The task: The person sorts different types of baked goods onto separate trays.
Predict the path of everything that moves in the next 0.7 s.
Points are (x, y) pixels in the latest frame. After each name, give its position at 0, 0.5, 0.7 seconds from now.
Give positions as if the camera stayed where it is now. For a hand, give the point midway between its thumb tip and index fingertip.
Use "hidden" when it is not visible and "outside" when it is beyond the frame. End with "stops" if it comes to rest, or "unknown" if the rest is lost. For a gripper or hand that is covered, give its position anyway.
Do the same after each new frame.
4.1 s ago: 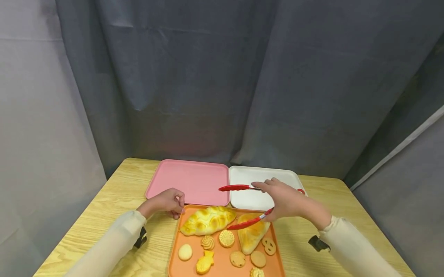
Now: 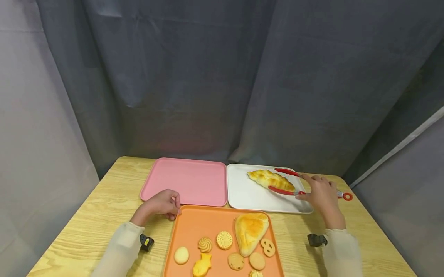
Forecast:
red-tipped tongs: (305, 186) (299, 183) (294, 182)
right hand: (303, 185) (299, 182) (294, 182)

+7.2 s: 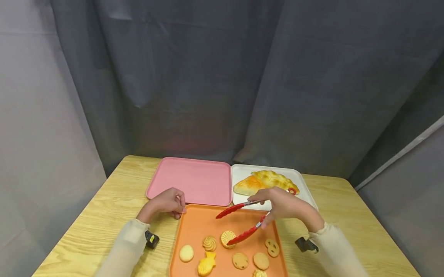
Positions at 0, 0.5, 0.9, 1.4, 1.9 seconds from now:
red-tipped tongs: (255, 213) (254, 215) (254, 215) (253, 213) (250, 197)
round patterned biscuit: (228, 239) (228, 239) (228, 237) (226, 231) (216, 204)
right hand: (260, 212) (261, 215) (259, 215) (259, 211) (254, 197)

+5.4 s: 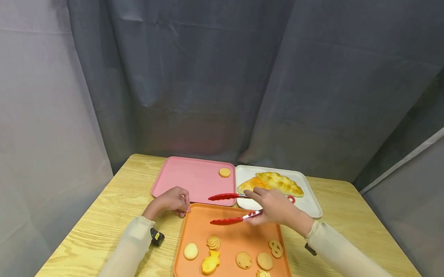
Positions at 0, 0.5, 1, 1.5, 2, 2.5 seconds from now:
red-tipped tongs: (247, 206) (248, 220) (247, 225) (246, 226) (246, 225) (245, 218)
swirl cookie: (214, 242) (214, 242) (214, 242) (213, 237) (213, 237) (211, 227)
right hand: (250, 205) (251, 219) (248, 224) (247, 226) (248, 226) (248, 217)

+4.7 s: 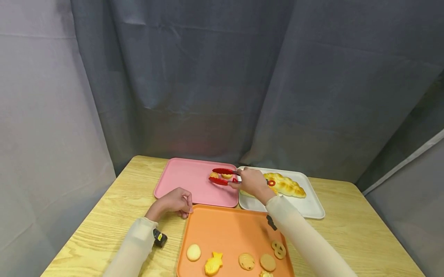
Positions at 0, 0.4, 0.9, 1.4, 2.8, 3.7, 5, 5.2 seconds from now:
red-tipped tongs: (237, 178) (238, 176) (236, 178) (234, 203) (226, 234) (230, 227) (226, 174) (225, 176)
pale round cookie: (194, 252) (194, 252) (194, 252) (194, 252) (194, 252) (196, 242) (198, 170) (198, 173)
right hand: (240, 180) (241, 179) (239, 180) (237, 202) (231, 233) (234, 227) (229, 175) (229, 177)

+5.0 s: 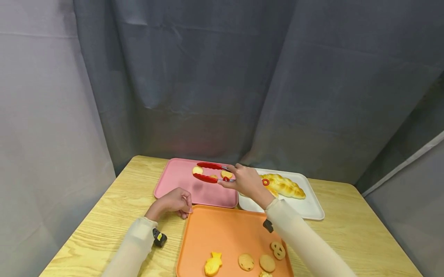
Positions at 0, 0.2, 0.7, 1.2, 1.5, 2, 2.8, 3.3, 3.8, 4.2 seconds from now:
red-tipped tongs: (226, 175) (225, 176) (221, 181) (221, 181) (224, 180) (239, 186) (246, 224) (243, 235) (240, 239) (241, 238)
pale round cookie: (198, 171) (198, 173) (196, 179) stops
right hand: (229, 176) (228, 178) (225, 182) (225, 182) (228, 182) (242, 187) (252, 223) (248, 235) (245, 237) (245, 237)

